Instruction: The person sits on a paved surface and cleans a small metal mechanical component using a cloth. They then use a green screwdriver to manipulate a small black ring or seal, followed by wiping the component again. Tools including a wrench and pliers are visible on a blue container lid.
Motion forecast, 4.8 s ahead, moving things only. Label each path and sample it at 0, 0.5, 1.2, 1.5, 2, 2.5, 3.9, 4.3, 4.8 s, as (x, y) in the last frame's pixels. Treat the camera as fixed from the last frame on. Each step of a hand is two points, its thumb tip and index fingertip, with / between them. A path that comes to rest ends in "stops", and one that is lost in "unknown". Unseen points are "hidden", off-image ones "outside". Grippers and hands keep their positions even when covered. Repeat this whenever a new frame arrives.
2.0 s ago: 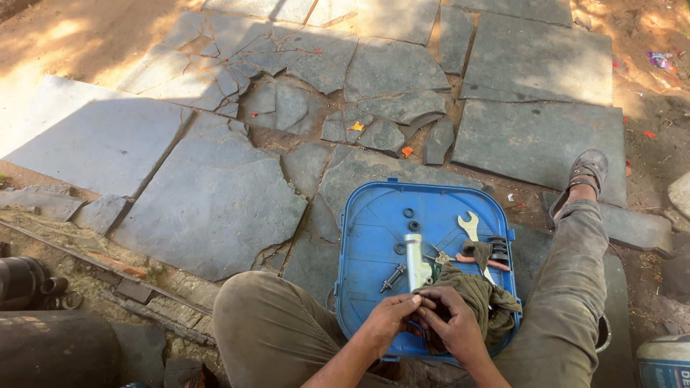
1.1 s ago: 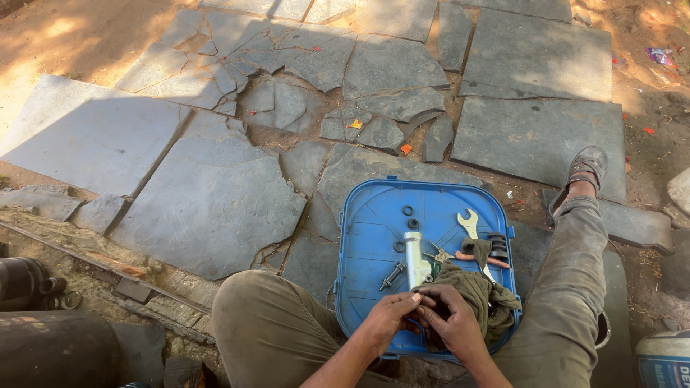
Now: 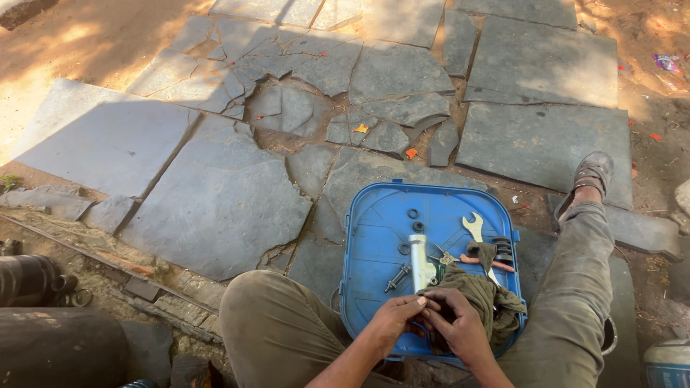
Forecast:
olive green cloth: (483, 299) (483, 299) (483, 299) (483, 299) (483, 299) (483, 299) (455, 313) (469, 305) (470, 304)
small black ring seal: (426, 303) (426, 304) (424, 305) (427, 310) (421, 311) (424, 311) (409, 309) (410, 305) hidden
left hand: (423, 297)/(435, 308) (422, 298)/(435, 310) (421, 300)/(434, 311) (421, 303)/(438, 315) (415, 299)/(438, 319) (418, 305)/(435, 318) (405, 306)/(407, 313) (405, 302)/(406, 308) (418, 318)/(417, 318)
right hand: (426, 309)/(428, 295) (425, 311)/(428, 294) (426, 312)/(429, 299) (431, 320)/(435, 304) (427, 325)/(430, 305) (425, 321)/(430, 306) (481, 306)/(496, 319) (515, 320)/(512, 314) (429, 324)/(428, 308)

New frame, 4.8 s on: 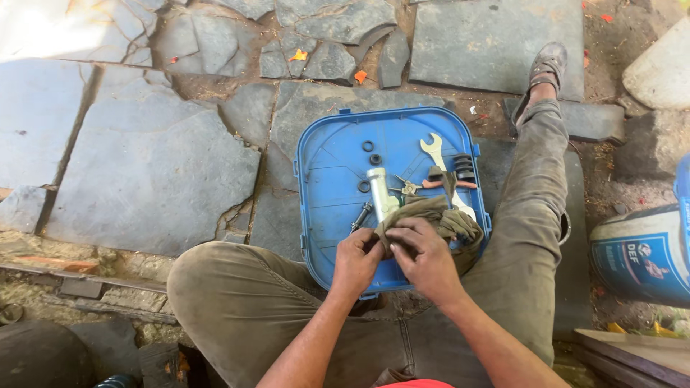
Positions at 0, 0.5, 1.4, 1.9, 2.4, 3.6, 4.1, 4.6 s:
olive green cloth: (433, 223) (431, 221) (428, 220) (423, 220) (427, 219) (437, 221) (427, 220) (420, 218)
left hand: (384, 241)/(383, 241) (388, 247)/(387, 242) (396, 253)/(398, 249) (398, 250)/(397, 244) (392, 250)/(392, 243) (399, 251)/(398, 245) (391, 245)/(391, 246) (388, 248)/(387, 241)
right hand: (395, 247)/(392, 232) (398, 242)/(400, 233) (407, 251)/(407, 240) (406, 246)/(408, 235) (403, 252)/(403, 239) (411, 250)/(409, 239) (401, 245)/(401, 241) (403, 249)/(404, 239)

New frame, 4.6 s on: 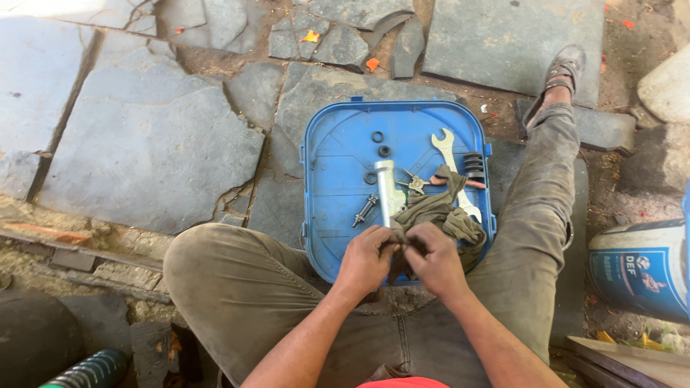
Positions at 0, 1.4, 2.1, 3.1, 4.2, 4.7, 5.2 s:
olive green cloth: (438, 219) (436, 235) (452, 210) (452, 210) (470, 162) (444, 97) (422, 130)
small black ring seal: hidden (404, 234) (408, 239) (388, 229) (372, 126) stops
left hand: (394, 245)/(394, 238) (398, 236)/(400, 241) (402, 238)/(401, 244) (382, 229)/(381, 233) (363, 124)/(366, 127) stops
right hand: (409, 247)/(411, 237) (458, 225)/(469, 208) (411, 252)/(408, 229) (393, 247)/(382, 216) (489, 158)/(470, 138) (469, 93)/(473, 71) (433, 198)/(446, 197)

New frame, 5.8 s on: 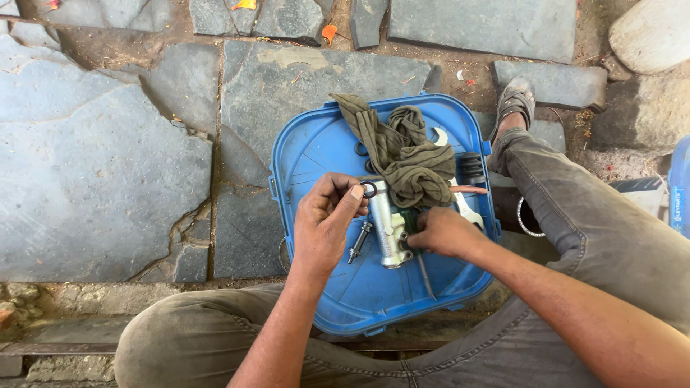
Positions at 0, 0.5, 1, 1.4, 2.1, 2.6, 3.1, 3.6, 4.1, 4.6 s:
small black ring seal: (368, 190) (379, 191) (382, 203) (384, 199) (383, 196) (384, 197) (392, 201) (397, 200) (393, 199) (390, 200)
green-handled screwdriver: (415, 245) (488, 168) (433, 164) (407, 177) (403, 181) (390, 188) (365, 200) (376, 192) (368, 192) (366, 193)
left hand: (356, 189)/(360, 190) (368, 191)/(374, 193) (376, 198)/(376, 202) (379, 198)/(381, 197) (378, 195)/(380, 198) (377, 196)/(380, 199) (383, 200)/(386, 205) (388, 201)/(390, 206) (386, 199)/(387, 206) (374, 193)/(381, 201)
right hand: (409, 240)/(425, 241) (505, 177)/(493, 153) (465, 171)/(464, 146) (448, 179)/(443, 151) (443, 182)/(439, 159) (416, 202)/(420, 185) (397, 205)/(393, 193) (404, 191)/(404, 195) (401, 197)/(397, 184) (402, 198)/(397, 183)

